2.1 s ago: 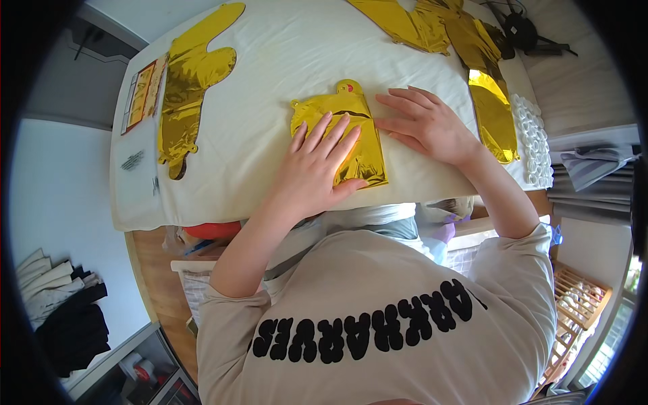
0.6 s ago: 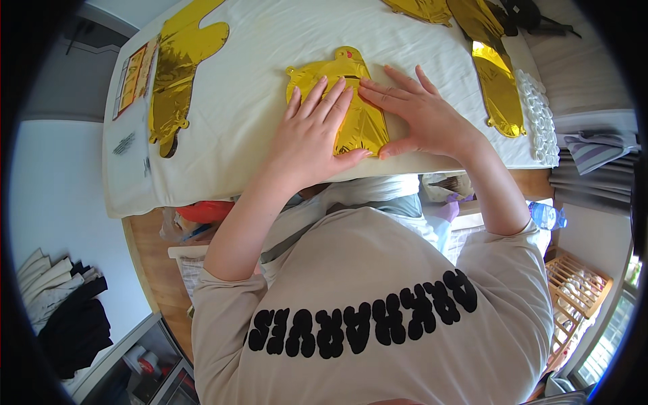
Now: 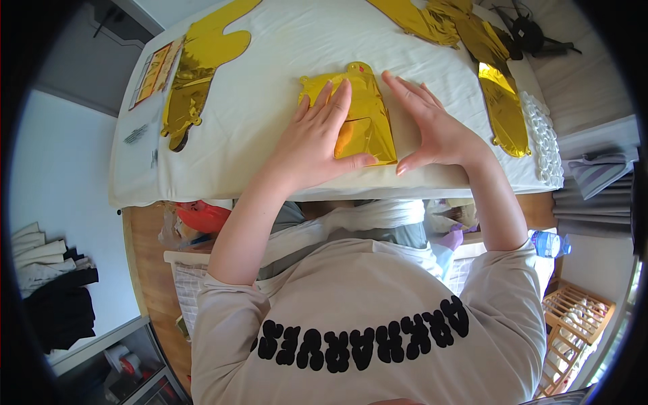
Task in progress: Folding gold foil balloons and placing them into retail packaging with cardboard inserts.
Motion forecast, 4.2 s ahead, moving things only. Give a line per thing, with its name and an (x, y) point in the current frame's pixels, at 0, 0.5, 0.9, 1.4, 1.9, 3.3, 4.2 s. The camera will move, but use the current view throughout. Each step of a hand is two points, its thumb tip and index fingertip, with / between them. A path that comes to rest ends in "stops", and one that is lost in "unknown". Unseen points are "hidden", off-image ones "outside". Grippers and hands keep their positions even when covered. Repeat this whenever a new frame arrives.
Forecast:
small gold foil balloon: (348, 117) (343, 117) (350, 158) (346, 172) (352, 116) stops
left hand: (367, 157)/(347, 83) (322, 198)/(328, 149) (323, 220)/(335, 206) (317, 208)/(336, 193) (304, 58)/(301, 30) (353, 119)/(360, 60) (354, 120)/(347, 81)
right hand: (396, 173)/(384, 78) (387, 183)/(380, 151) (396, 206)/(389, 197) (385, 188)/(382, 180) (368, 94)/(365, 62) (367, 82)/(361, 44) (387, 99)/(371, 90)

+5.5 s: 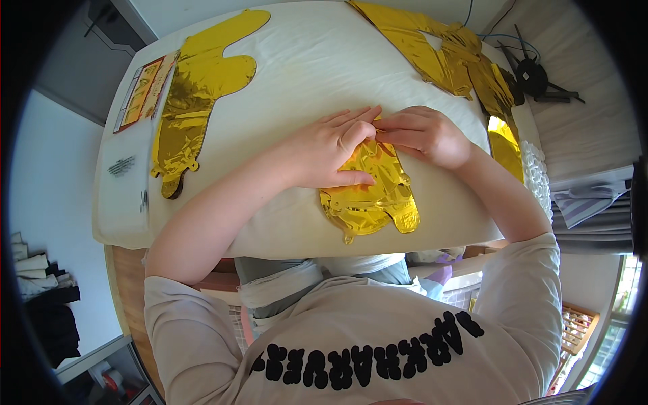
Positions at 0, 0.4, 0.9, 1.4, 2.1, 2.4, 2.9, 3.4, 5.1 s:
left hand: (368, 178)/(366, 135) (368, 179)/(365, 134) (368, 179)/(369, 130) (370, 180)/(378, 123) (368, 181)/(378, 124) (366, 188)/(376, 129) (370, 180)/(368, 126) (347, 134)/(357, 116) (362, 179)/(366, 148)
right hand: (398, 146)/(382, 139) (397, 147)/(383, 137) (404, 161)/(386, 146) (403, 167)/(390, 155) (406, 179)/(395, 170) (408, 180)/(395, 170) (400, 169)/(394, 164) (387, 163)/(382, 158) (382, 168)/(379, 160)

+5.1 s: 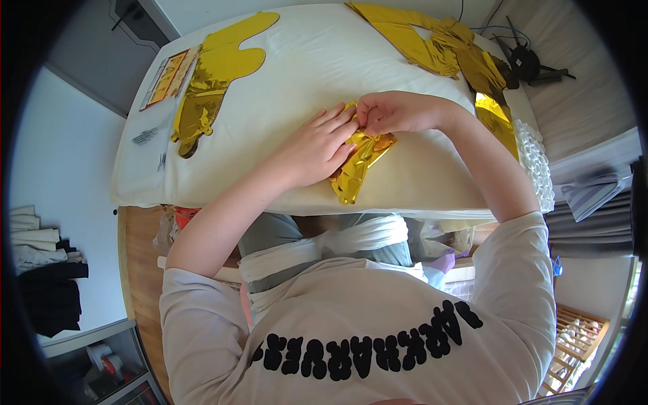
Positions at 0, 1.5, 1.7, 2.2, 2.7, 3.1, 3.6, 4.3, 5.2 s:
small gold foil balloon: (357, 152) (358, 170) (361, 173) (363, 169) (363, 164) (360, 163) (355, 156) (356, 156) (357, 178)
left hand: (351, 146)/(355, 120) (358, 157)/(376, 121) (361, 166)/(377, 127) (364, 166)/(377, 130) (361, 160)/(378, 130) (357, 151)/(374, 114) (370, 209)/(374, 165) (372, 209)/(368, 170) (352, 210)/(356, 195)
right hand: (368, 134)/(366, 128) (389, 171)/(377, 152) (389, 173)/(380, 151) (399, 206)/(384, 195) (389, 162)/(384, 155) (374, 141)/(374, 140) (371, 141)/(373, 138) (391, 190)/(380, 170) (382, 203)/(371, 189)

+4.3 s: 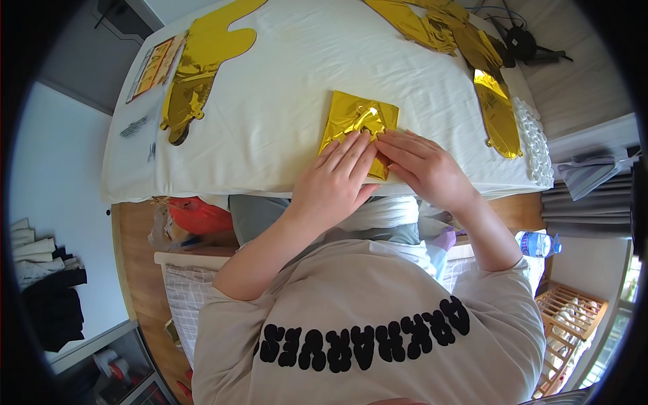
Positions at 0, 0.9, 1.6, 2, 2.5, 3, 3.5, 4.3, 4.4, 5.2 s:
small gold foil balloon: (357, 132) (361, 154) (363, 116) (366, 123) (367, 123) (366, 128) (363, 127) stops
left hand: (375, 186)/(371, 145) (357, 187)/(361, 172) (367, 111)/(369, 77) (373, 133)/(371, 89) (371, 152)/(375, 93) (375, 156)/(377, 95) (372, 167)/(389, 119) (373, 166)/(388, 120) (372, 159)/(388, 115) (369, 152)/(385, 107)
right hand: (395, 166)/(383, 146) (387, 179)/(377, 164) (378, 102)/(382, 73) (395, 132)/(388, 109) (403, 150)/(392, 119) (394, 156)/(377, 89) (399, 163)/(384, 90) (404, 167)/(386, 84) (403, 164)/(386, 83) (399, 147)/(376, 72)

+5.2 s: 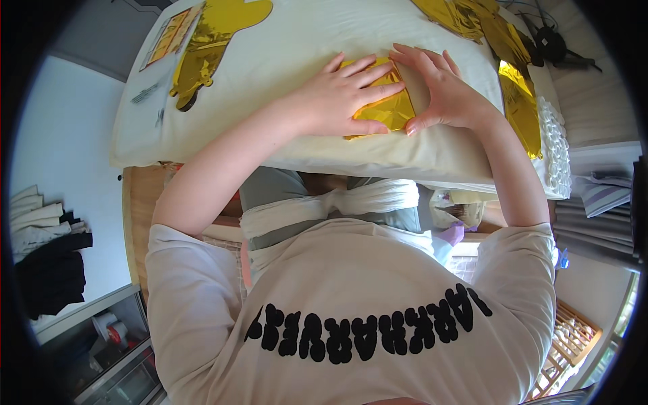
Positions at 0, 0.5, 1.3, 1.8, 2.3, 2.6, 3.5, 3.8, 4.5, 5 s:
small gold foil balloon: (377, 99) (373, 103) (378, 106) (382, 108) (381, 109) (381, 106) (383, 110) (383, 109) (381, 108) (379, 115)
left hand: (381, 130)/(402, 85) (390, 127)/(396, 81) (390, 117)/(398, 80) (388, 109)/(408, 84) (397, 124)/(416, 86) unknown
right hand: (414, 129)/(395, 49) (408, 141)/(399, 121) (388, 166)/(369, 150) (390, 171)/(366, 152) (391, 172)/(373, 154) (388, 171)/(375, 152) (434, 147)/(429, 125) (439, 141)/(433, 123) (412, 160)/(409, 122) (382, 115)/(386, 96)

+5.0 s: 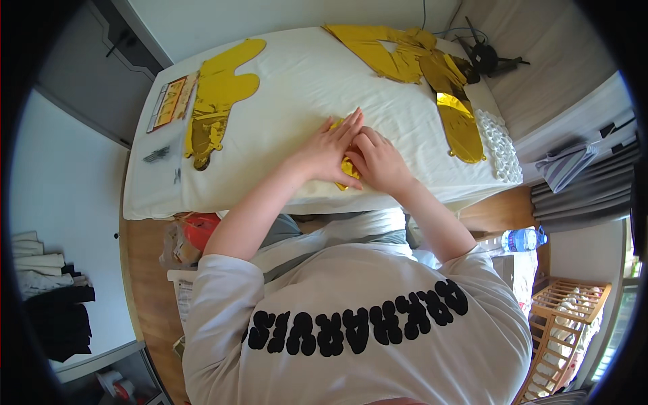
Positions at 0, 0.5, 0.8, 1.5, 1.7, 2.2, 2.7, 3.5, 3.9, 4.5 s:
small gold foil balloon: (349, 160) (333, 149) (332, 157) stops
cardboard insert: (168, 104) (168, 104) (168, 104) (168, 104) (168, 104) (168, 104) (161, 106) (157, 91) (159, 83) (259, 165)
left hand: (359, 187)/(363, 116) (338, 193)/(338, 162) (337, 204)/(338, 174) (193, 98)/(185, 94) (193, 94)/(181, 93) (189, 96)/(186, 100) (183, 97)/(183, 98) (145, 87)/(146, 87) (144, 85)/(150, 75) (218, 170)/(214, 165)
right hand: (352, 159)/(353, 144) (346, 164)/(344, 138) (331, 161)/(323, 134) (336, 186)/(310, 144) stops

